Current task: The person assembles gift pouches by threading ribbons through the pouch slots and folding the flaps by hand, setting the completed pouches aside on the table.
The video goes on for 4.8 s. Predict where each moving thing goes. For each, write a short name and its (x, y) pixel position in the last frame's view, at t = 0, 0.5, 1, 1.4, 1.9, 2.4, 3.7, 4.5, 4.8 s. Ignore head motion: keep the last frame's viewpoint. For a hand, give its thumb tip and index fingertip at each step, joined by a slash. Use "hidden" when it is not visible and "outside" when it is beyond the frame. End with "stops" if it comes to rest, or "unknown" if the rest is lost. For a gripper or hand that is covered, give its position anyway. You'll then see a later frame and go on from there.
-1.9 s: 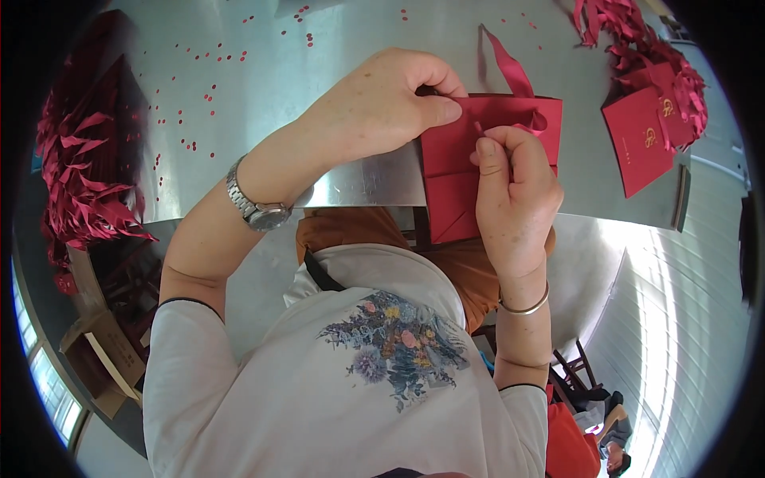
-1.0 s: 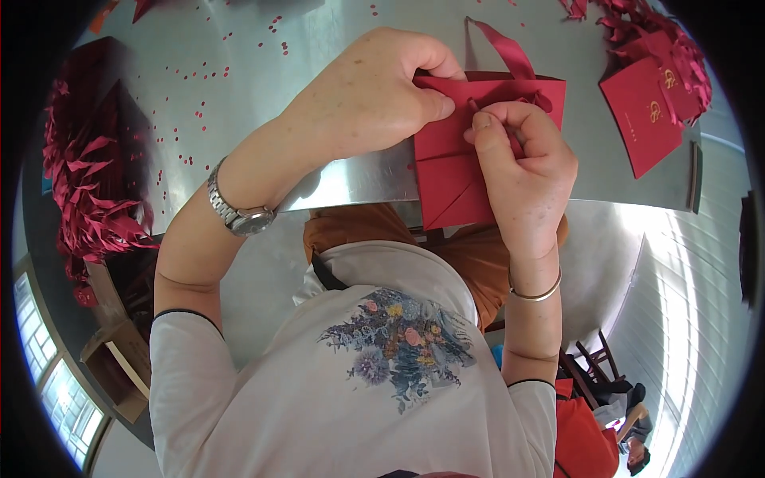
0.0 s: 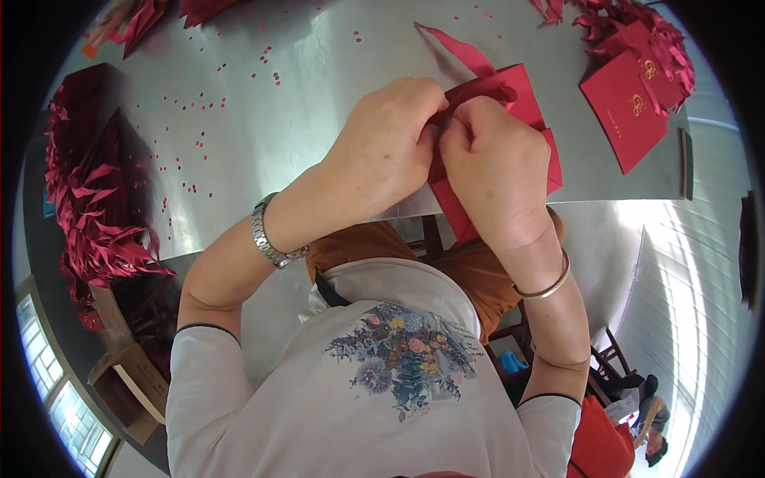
red paper gift bag with gold logo: (521, 108) (457, 172) (463, 163) (461, 167) (490, 141) (485, 143) (484, 143) (487, 70) (490, 124)
red satin ribbon: (482, 67) (484, 62) (503, 79) (515, 88) (490, 137) (464, 104) (455, 96) (452, 21) (442, 27)
left hand: (425, 126)/(435, 112) (425, 121)/(423, 110) (433, 92)/(439, 89) (446, 118)/(449, 111) (419, 97)/(425, 93) (362, 19)/(370, 2) (401, 123)/(392, 117) (324, 59)/(327, 37) (449, 81)/(436, 59)
right hand: (456, 121)/(466, 129) (452, 113)/(454, 115) (460, 124)/(473, 106) (463, 136)/(478, 117) (487, 200)/(527, 147) (476, 192)/(534, 137) (507, 175)/(565, 131) (467, 95)/(463, 72) (551, 32)/(540, 17)

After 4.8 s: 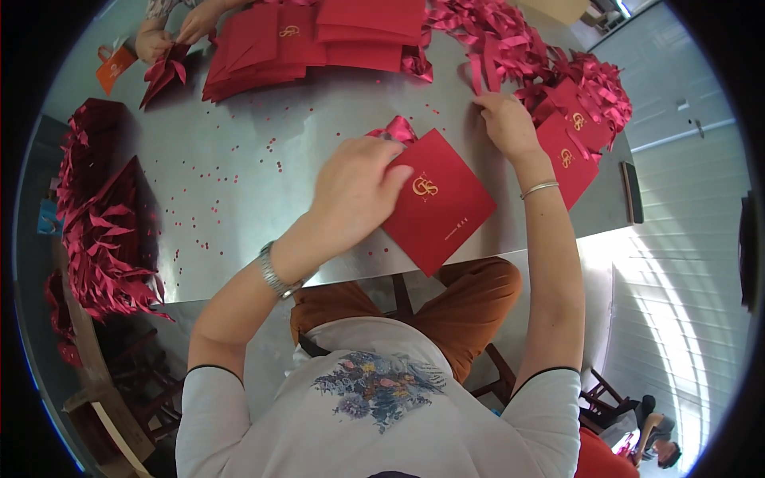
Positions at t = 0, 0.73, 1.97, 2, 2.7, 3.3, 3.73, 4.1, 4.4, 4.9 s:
red paper gift bag with gold logo: (433, 201) (403, 219) (336, 195) (337, 194) hidden hidden (368, 218) (370, 219) (367, 218) (364, 215)
red satin ribbon: (397, 129) (404, 122) (369, 105) (370, 104) hidden hidden (392, 114) stops
red satin ribbon: (490, 72) (462, 129) (485, 144) (486, 143) (478, 137) (477, 134) (473, 138) (478, 140) stops
left hand: (402, 171)/(393, 155) (401, 171)/(414, 161) (363, 131)/(363, 125) (362, 130)/(362, 124) (395, 158)/(395, 145) (395, 157)/(393, 144) (384, 151)/(379, 130) (390, 156)/(382, 137) stops
right hand: (488, 112)/(479, 100) (429, 184)/(441, 176) (392, 174)/(401, 171) (392, 173)/(401, 172) (386, 172)/(391, 170) (384, 172)/(389, 170) (383, 172)/(389, 169) (384, 174)/(392, 172) stops

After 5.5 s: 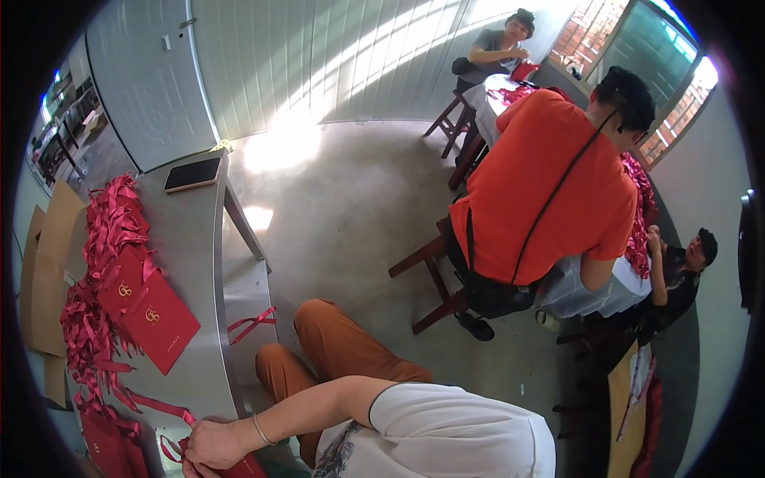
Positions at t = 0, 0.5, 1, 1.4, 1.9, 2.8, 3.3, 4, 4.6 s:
red paper gift bag with gold logo: (241, 467) (222, 451) (216, 443) (217, 443) (218, 446) (229, 466) (224, 451) (235, 448) (240, 452)
red satin ribbon: (161, 406) (180, 400) (193, 393) (186, 389) (128, 351) hidden hidden (198, 433) (194, 442)
left hand: (193, 456)/(186, 453) (195, 456)/(187, 454) (194, 454)/(184, 452) (194, 456)/(184, 453) (195, 457)/(185, 453) (195, 462)/(191, 455) (189, 446)/(187, 440) (199, 442)/(193, 435) (202, 445)/(193, 435)
right hand: (206, 462)/(204, 455) (132, 356)/(132, 352) (144, 326)/(144, 331) (133, 321)/(134, 325) (105, 313)/(106, 315) (100, 407)/(100, 401) (195, 429)/(190, 428) (192, 430)/(191, 428) (190, 436)/(188, 437)

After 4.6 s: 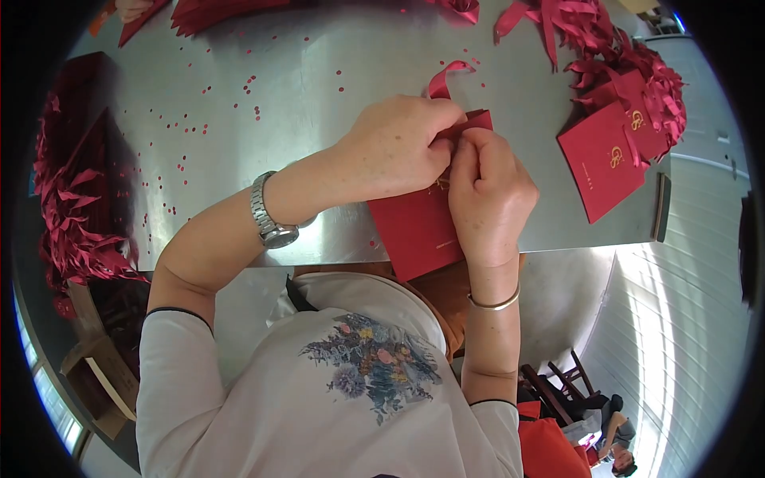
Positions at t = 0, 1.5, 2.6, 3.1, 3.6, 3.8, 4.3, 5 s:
red paper gift bag with gold logo: (422, 213) (429, 220) (439, 217) (426, 212) (416, 208) (443, 208) (404, 150) (403, 106)
red satin ribbon: (442, 79) hidden hidden (406, 141) (416, 117) (458, 118) (458, 60) (443, 38)
red satin ribbon: (457, 142) hidden (482, 223) (475, 194) (462, 202) (482, 214) (445, 215) (447, 134)
left hand: (436, 143)/(450, 128) (458, 156)/(470, 154) (454, 137)/(457, 138) (424, 90)/(429, 89) (367, 51)/(376, 37) (406, 149)/(408, 128) (347, 84)/(352, 73) (351, 74)/(355, 68)
right hand: (469, 139)/(471, 137) (475, 170)/(481, 174) (483, 150)/(479, 122) (479, 153)/(484, 150) (474, 146)/(476, 150) (488, 147)/(492, 146) (449, 173)/(442, 147) (382, 230)/(390, 230)

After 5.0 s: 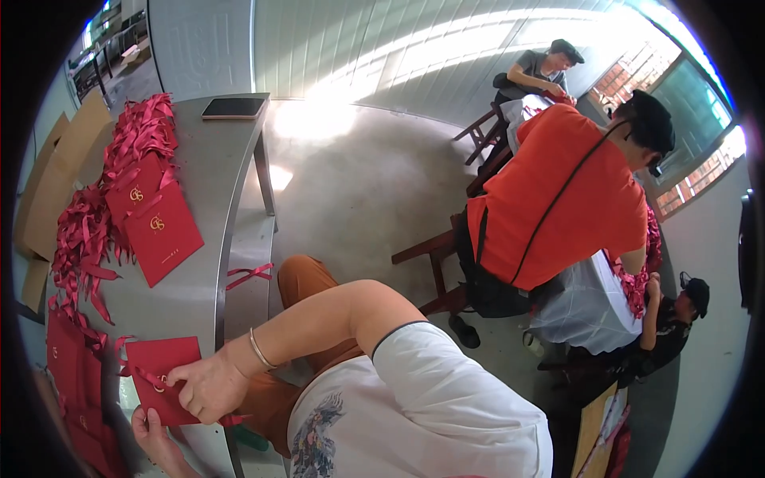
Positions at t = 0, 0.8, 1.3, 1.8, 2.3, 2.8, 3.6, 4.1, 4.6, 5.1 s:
red paper gift bag with gold logo: (165, 376) (191, 399) (196, 404) (192, 406) (192, 407) (196, 405) (193, 408) (197, 410) (193, 406) (191, 406)
red satin ribbon: (121, 349) (131, 347) (137, 352) stops
left hand: (147, 409)/(146, 404) (164, 405)/(161, 399) (169, 406)/(168, 403) (168, 408)/(166, 404) (170, 407)/(162, 402) (173, 406)/(168, 403) (169, 406)/(164, 404) (168, 407)/(163, 407) (165, 405)/(163, 399) (163, 405)/(163, 397)
right hand: (215, 419)/(217, 413) (170, 402)/(167, 397) (173, 398)/(173, 394) (170, 396)/(173, 392) (170, 394)/(173, 392) (174, 394)/(177, 392) (169, 398)/(173, 395) stops

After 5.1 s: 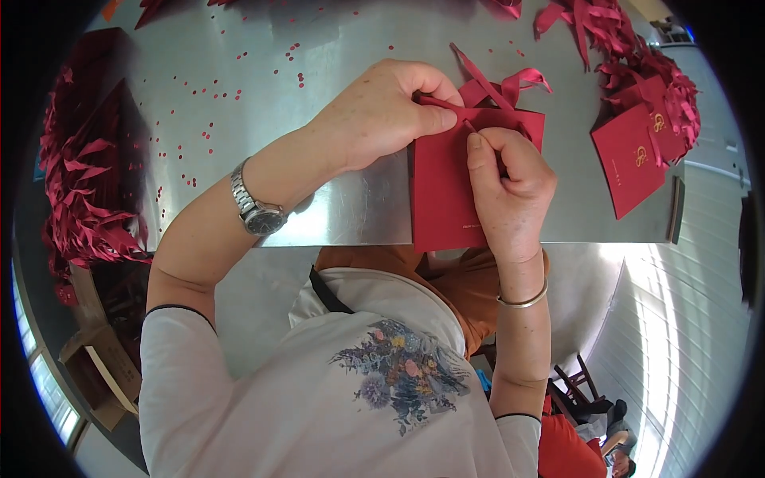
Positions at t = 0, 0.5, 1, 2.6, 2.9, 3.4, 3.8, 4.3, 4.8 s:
red paper gift bag with gold logo: (454, 179) (448, 186) (444, 184) (478, 163) (475, 164) (474, 163) (477, 162) (484, 145) (619, 150)
red satin ribbon: (513, 84) (519, 86) (517, 87) (492, 59) (492, 59) (492, 59) (498, 56) (492, 48) (654, 143)
red satin ribbon: (521, 130) (526, 133) (524, 137) (460, 111) (461, 113) (452, 106) (454, 101) (478, 92) (641, 129)
left hand: (451, 119)/(456, 116) (441, 118)/(447, 115) (455, 112)/(446, 111) (380, 2)/outside (438, 67)/(454, 61) (440, 33)/(443, 32) (433, 21)/(438, 6) (423, 109)/(419, 91) (585, 136)/(581, 105)
right hand: (473, 139)/(479, 145) (473, 132)/(480, 148) (466, 136)/(476, 154) (468, 210)/(512, 165) (465, 210)/(510, 167) (465, 212)/(508, 167) (462, 208)/(505, 164) (518, 196)/(574, 169) (623, 178)/(634, 187)

